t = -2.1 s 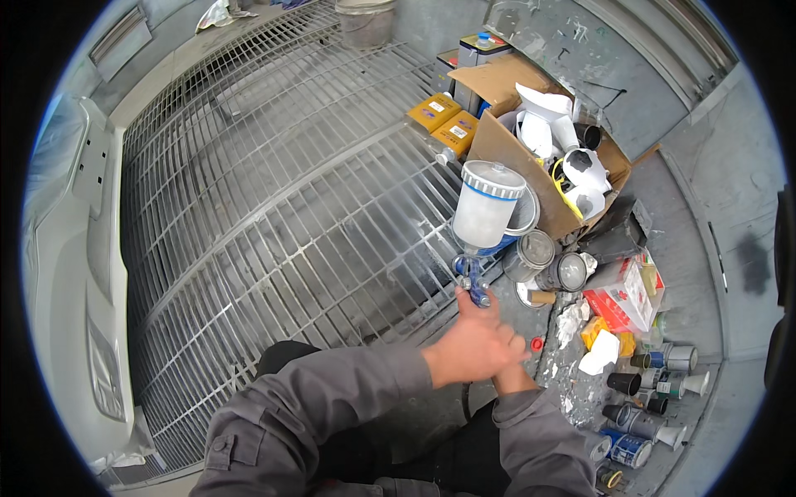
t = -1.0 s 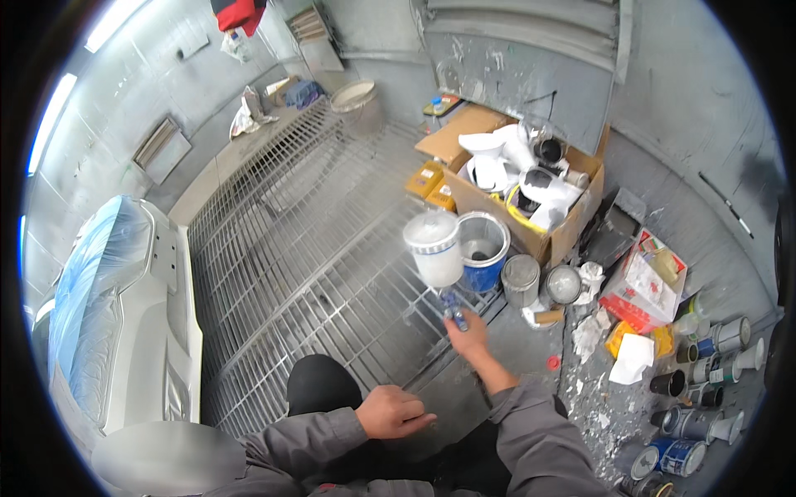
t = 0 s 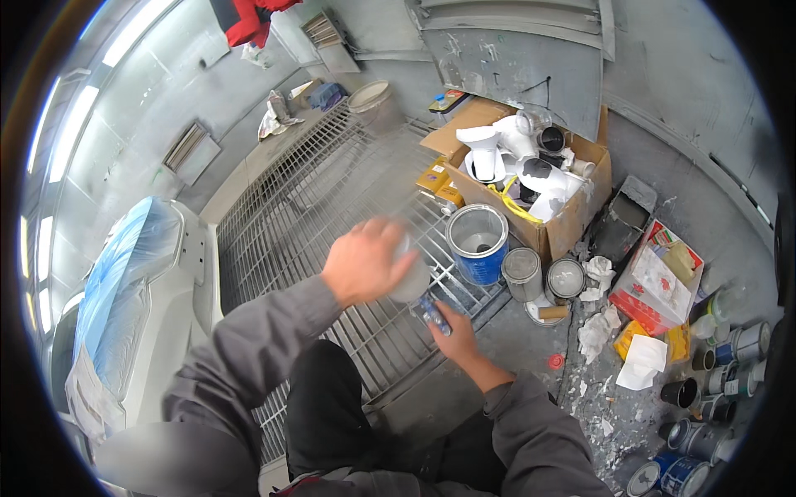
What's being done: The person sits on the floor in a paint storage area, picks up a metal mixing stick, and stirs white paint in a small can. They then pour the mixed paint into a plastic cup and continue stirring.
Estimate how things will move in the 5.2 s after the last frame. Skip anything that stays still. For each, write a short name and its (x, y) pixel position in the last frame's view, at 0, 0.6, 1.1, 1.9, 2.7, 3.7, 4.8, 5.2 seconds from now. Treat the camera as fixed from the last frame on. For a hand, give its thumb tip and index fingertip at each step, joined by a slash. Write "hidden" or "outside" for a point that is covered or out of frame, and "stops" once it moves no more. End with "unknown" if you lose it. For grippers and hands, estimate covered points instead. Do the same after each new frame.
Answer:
spray gun with white cup: (418, 288) (453, 297) (509, 287) (684, 238) (666, 200) hidden hidden hidden
round grey plastic cup lid: (400, 246) (338, 255) (368, 288) (433, 319) (433, 325) (526, 384) (523, 399) (582, 382)
left hand: (412, 258)/(402, 224) (300, 209)/(364, 222) (367, 284)/(367, 274) (439, 329)/(446, 314) (440, 334)/(446, 319) (528, 391)/(543, 375) (523, 410)/(532, 394) (595, 390)/(589, 396)
right hand: (430, 323)/(435, 303) (453, 323)/(457, 301) (480, 323)/(488, 307) (665, 311)/(688, 284) (688, 245)/(684, 218) unknown

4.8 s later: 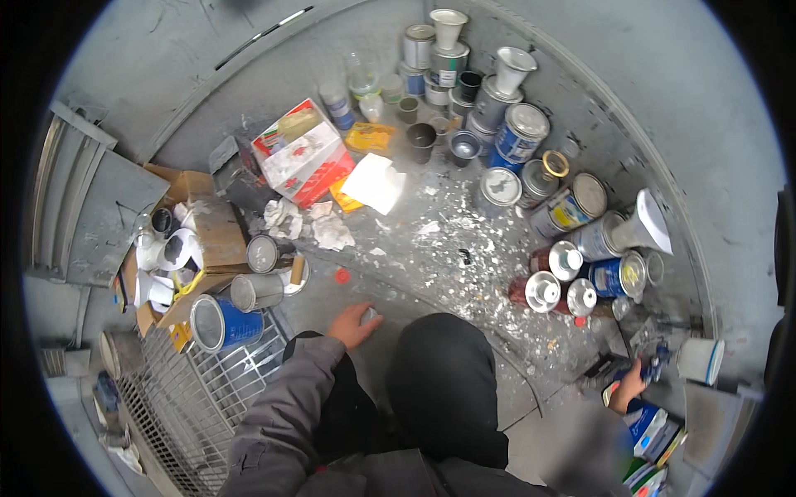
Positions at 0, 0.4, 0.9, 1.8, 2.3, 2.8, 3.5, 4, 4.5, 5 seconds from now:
round grey plastic cup lid: (369, 316) (355, 261) (361, 269) (370, 283) stops
left hand: (379, 319)/(370, 304) (364, 249)/(379, 250) (400, 285)/(395, 257) (355, 253)/(353, 245) (316, 218)/(318, 215) (343, 251)/(348, 257) (350, 273)/(345, 285) (327, 260)/(326, 271) (300, 237)/(308, 247) (313, 241)/(311, 241)
right hand: (640, 358)/(645, 355) (648, 367)/(651, 361) (638, 388)/(643, 394) (380, 230)/(378, 220) (389, 222)/(387, 217) (392, 179)/(405, 185) (346, 248)/(346, 237) (353, 233)/(359, 219) (353, 237)/(351, 224) (334, 225)/(332, 221)

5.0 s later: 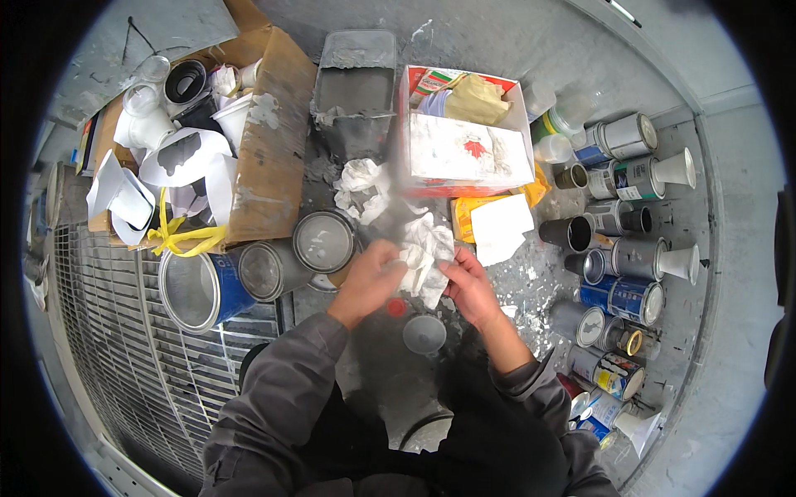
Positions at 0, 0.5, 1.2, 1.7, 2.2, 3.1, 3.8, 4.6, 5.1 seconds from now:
crumpled white wiping rag: (425, 257) (439, 275) (439, 274) (420, 316) (414, 306) (343, 299) (365, 319) (382, 311) (387, 309)
slotted metal mixing stick: hidden hidden hidden hidden hidden (371, 117) (383, 104) outside (380, 76)
left hand: (403, 266)/(397, 259) (419, 286)/(418, 258) (411, 281)/(406, 270) (423, 295)/(424, 286) (391, 240)/(388, 228) (364, 243)/(396, 226) (386, 254)/(419, 239) (406, 247)/(434, 241) (414, 248)/(436, 240)
right hand: (441, 265)/(437, 252) (443, 274)/(443, 262) (454, 261)/(446, 253) (438, 274)/(426, 270) (436, 284)/(424, 270) (392, 116)/(387, 106) (406, 82)/(419, 91) outside (399, 47)/(403, 44)

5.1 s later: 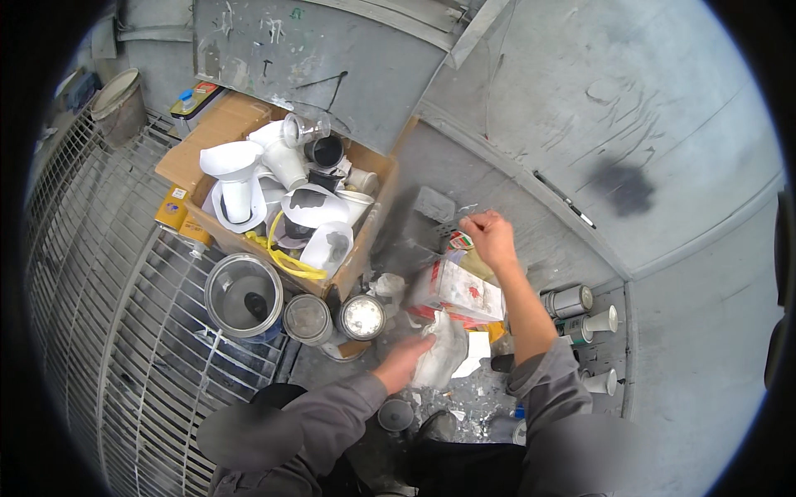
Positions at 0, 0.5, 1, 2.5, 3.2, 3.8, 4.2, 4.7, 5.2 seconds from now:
slotted metal mixing stick: (448, 231) (435, 244) (477, 218) (472, 216) (428, 236) (477, 226) (462, 220) (428, 239) (463, 223)
right hand: (466, 220)/(467, 218) (449, 234)/(449, 238) (536, 181)/(528, 197) (535, 174)/(525, 184) (439, 220)/(437, 216) (535, 187)/(521, 188) (497, 189)/(493, 196) (432, 222)/(431, 230) (510, 173)/(502, 190)

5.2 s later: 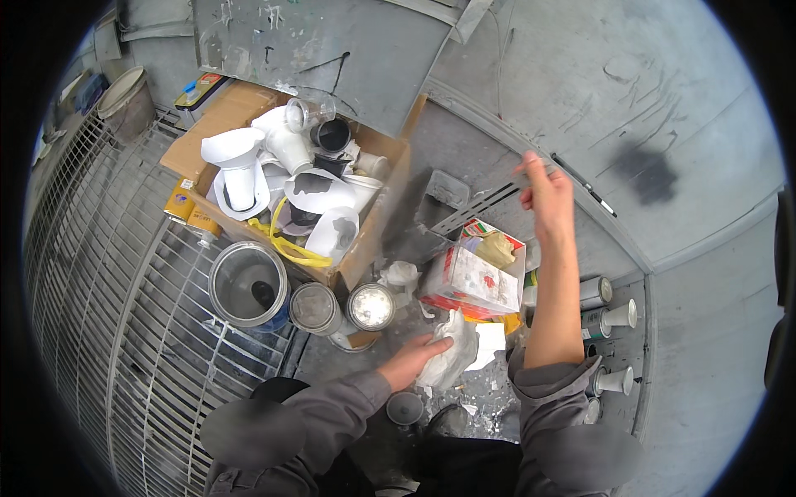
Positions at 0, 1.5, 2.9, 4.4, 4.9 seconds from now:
slotted metal mixing stick: (476, 207) (487, 208) (461, 220) (490, 202) (450, 216)
right hand: (525, 154)/(517, 172) (545, 156)/(542, 174) (489, 183)/(484, 195) (550, 156)/(533, 173) (460, 200)/(461, 205)

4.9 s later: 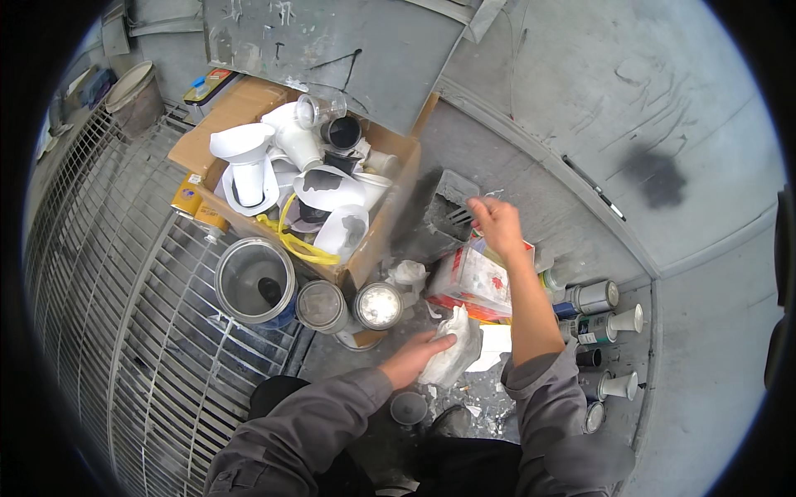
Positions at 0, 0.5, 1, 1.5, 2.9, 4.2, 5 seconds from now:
crumpled white wiping rag: (451, 347) (453, 348) (453, 348) (451, 342) (440, 334) (427, 310) (440, 342)
slotted metal mixing stick: (460, 216) (466, 220) (493, 204) (454, 226) (452, 295) (434, 388) (422, 297)
left hand: (452, 338)/(459, 336) (453, 337)/(462, 339) (451, 339)/(459, 337) (445, 332)/(454, 329) (436, 334)/(450, 324) (422, 325)/(426, 300) (415, 322)/(447, 322)
right hand: (470, 200)/(471, 205) (485, 193)/(476, 204) (532, 175)/(525, 184) (466, 208)/(466, 221) (453, 362)/(430, 381) (443, 464)/(429, 486) (456, 378)/(456, 391)

